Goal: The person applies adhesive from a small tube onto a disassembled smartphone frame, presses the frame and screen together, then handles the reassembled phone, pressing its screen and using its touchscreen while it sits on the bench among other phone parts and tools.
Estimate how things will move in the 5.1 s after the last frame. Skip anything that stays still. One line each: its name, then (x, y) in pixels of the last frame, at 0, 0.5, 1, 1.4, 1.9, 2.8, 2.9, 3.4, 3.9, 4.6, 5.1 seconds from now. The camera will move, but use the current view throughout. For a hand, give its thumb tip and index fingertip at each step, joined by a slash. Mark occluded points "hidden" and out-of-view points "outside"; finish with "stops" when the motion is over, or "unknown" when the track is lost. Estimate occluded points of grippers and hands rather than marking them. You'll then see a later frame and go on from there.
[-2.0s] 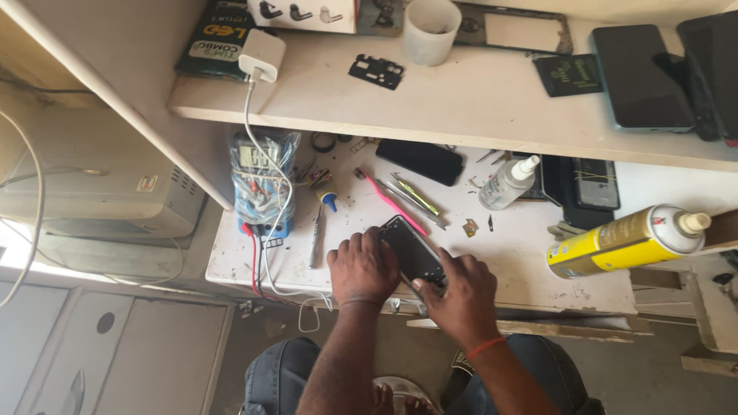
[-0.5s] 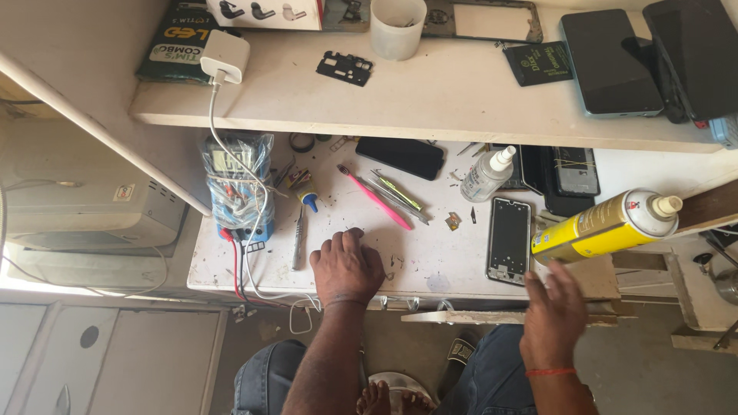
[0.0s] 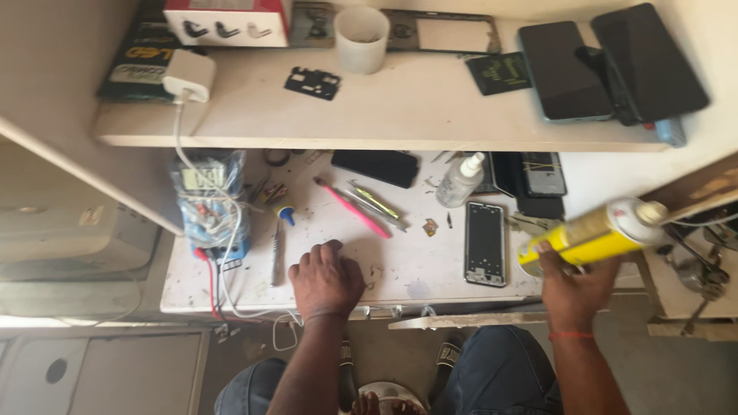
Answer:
yellow spray can: (590, 236) (618, 254) stops
dark disassembled smartphone body: (544, 174) (544, 174) (544, 174) (538, 178) (544, 184) (377, 254) (378, 255) (385, 259) (380, 264) (370, 255) (375, 266)
yellow rubber band: (543, 167) (543, 167) (543, 167) (537, 181) (546, 184) (394, 260) (396, 260) (394, 263) (397, 272) (388, 271) (380, 270)
right hand: (542, 248)/(595, 232) (560, 270)/(610, 259) (508, 213)/(529, 190) (510, 207)/(535, 187) (560, 198)/(563, 195) (417, 278)/(409, 263) (416, 277)/(409, 262) (418, 293)/(405, 278) (402, 288)/(402, 250) (399, 267)/(392, 251) (422, 264)/(424, 247)

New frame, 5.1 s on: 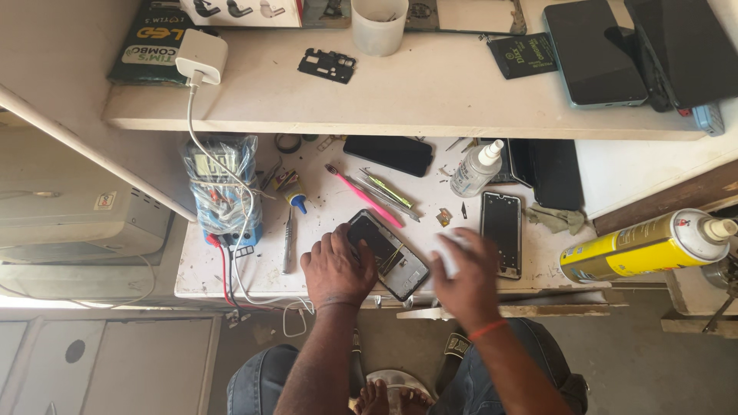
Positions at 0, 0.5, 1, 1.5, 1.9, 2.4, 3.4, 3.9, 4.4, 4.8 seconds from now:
smartphone frame with white rim: (502, 234) (519, 224) (500, 237) stops
small clear spray bottle: (476, 169) (476, 169) (476, 169) (517, 179) (499, 187) stops
black phone screen: (387, 153) (387, 153) (387, 153) (387, 153) (387, 153) (387, 153) (388, 153) (420, 194) (553, 233) (555, 186)
right hand: (435, 254)/(438, 236) (495, 255)/(490, 238) (435, 220)/(461, 197) (497, 175)/(527, 166) (481, 192)/(513, 172) (479, 202)/(505, 183) (399, 161)/(405, 143) (454, 200)/(448, 199) (578, 269)/(552, 253) (570, 199)/(554, 196)

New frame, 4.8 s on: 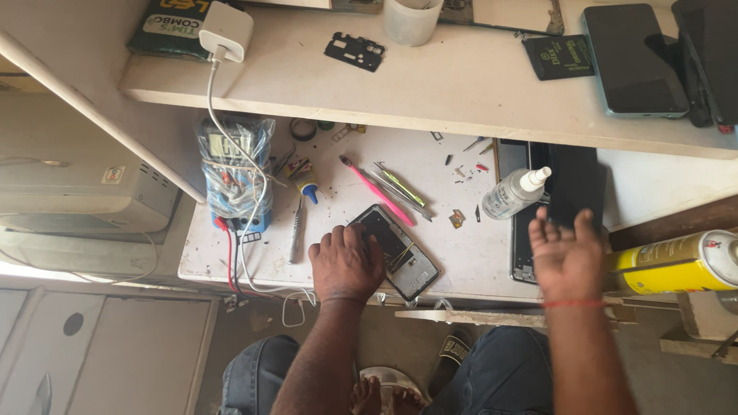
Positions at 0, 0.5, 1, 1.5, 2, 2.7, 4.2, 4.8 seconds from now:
black phone screen: (573, 196) (575, 176) stops
bunch of pink toothbrush and tweezers: (389, 190) (389, 190) (389, 190) (380, 181) (384, 184) (388, 181) (434, 191) (443, 195)
right hand: (587, 211)/(570, 207) (590, 194)/(583, 196) (435, 281)/(442, 255) (384, 200)/(402, 179) (396, 193)/(403, 180) (392, 194)/(404, 182) (429, 206)/(446, 203) (437, 210)/(448, 194)

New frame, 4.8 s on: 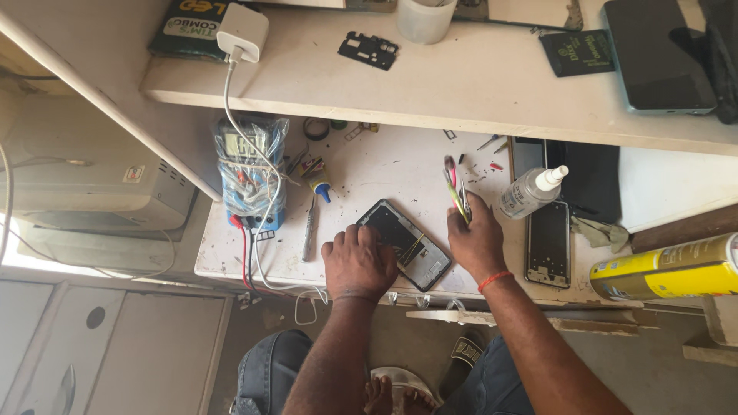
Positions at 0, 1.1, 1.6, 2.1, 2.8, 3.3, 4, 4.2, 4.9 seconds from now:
dark disassembled smartphone body: (405, 244) (399, 243) (397, 237) (402, 237) (394, 234) (393, 228) (402, 216) (402, 221) (396, 235)
bunch of pink toothbrush and tweezers: (457, 194) (440, 198) stops
yellow rubber band: (412, 250) (411, 251) (407, 246) (412, 247) (405, 250) hidden hidden hidden (399, 237)
left hand: (384, 248)/(373, 240) (383, 253)/(373, 242) (378, 241)/(366, 230) (384, 243)/(377, 236) (375, 279)/(369, 255) (380, 247)/(367, 230) (378, 213)/(390, 225) (390, 211)/(391, 231) (389, 208)/(396, 234)
right hand: (450, 209)/(461, 193) (425, 277)/(430, 246) (419, 269)/(424, 238) (425, 268)/(430, 240) (399, 281)/(407, 235) (412, 273)/(406, 250) (422, 251)/(412, 242) (422, 242)/(414, 235) (411, 239)/(409, 237)

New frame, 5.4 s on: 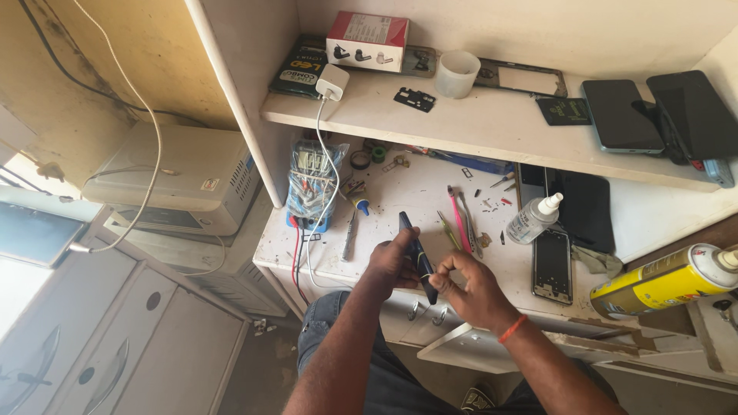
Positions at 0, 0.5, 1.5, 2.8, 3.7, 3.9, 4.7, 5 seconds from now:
dark disassembled smartphone body: (417, 257) (405, 250) (418, 252) (442, 249) (443, 245) (444, 245) (461, 245) (461, 250)
yellow rubber band: (429, 277) (460, 282) (488, 254) (488, 254) (488, 254) (488, 254) hidden hidden
dark phone back cover: hidden hidden hidden (404, 252) (394, 223) (409, 228) stops
left hand: (413, 228)/(417, 253) (399, 220)/(413, 251) (411, 230)/(411, 251) (388, 227)/(411, 239) (420, 241)/(407, 227) (435, 250)/(428, 240) (390, 230)/(421, 239) (408, 237)/(429, 251)
right hand: (434, 280)/(445, 279) (455, 283)/(465, 285) (440, 261)/(424, 264) (472, 251)/(445, 255) (472, 255)/(449, 253) (475, 259)/(451, 255) (483, 263)/(480, 254) (490, 258)/(494, 246)

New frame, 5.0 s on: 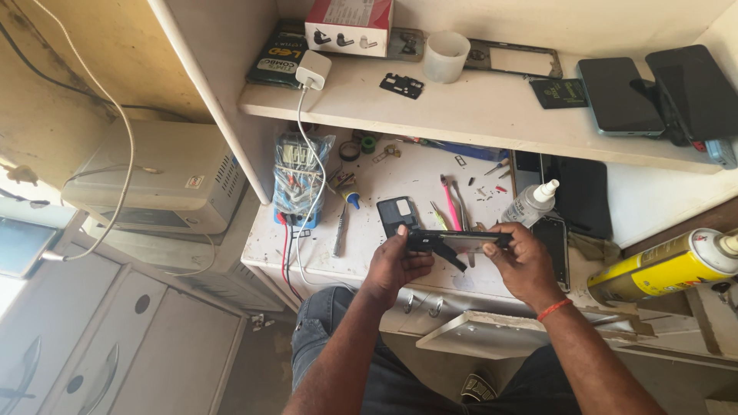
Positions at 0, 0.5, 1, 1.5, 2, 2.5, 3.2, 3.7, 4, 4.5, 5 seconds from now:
dark disassembled smartphone body: (454, 240) (449, 239) (446, 239) (443, 247) (444, 249) (446, 251) (443, 248) (439, 247) (440, 242) (439, 239) (443, 231)
left hand: (399, 228)/(422, 241) (393, 229)/(419, 238) (429, 250)/(422, 248) (429, 260)/(420, 251) (432, 260)/(421, 251) (435, 260)/(428, 253) (434, 256)/(427, 252) (434, 254)/(426, 251) (433, 253)/(425, 251) (427, 247)/(423, 247) (429, 244)/(427, 243)
right hand: (484, 247)/(489, 235) (473, 241)/(475, 225) (475, 241)/(494, 220) (476, 246)/(498, 236) (475, 249)/(492, 238) (478, 251)/(497, 245) (471, 251)/(494, 240) (458, 251)/(468, 246) (457, 247)/(473, 233) (467, 239)/(487, 235) (467, 236)/(486, 224)

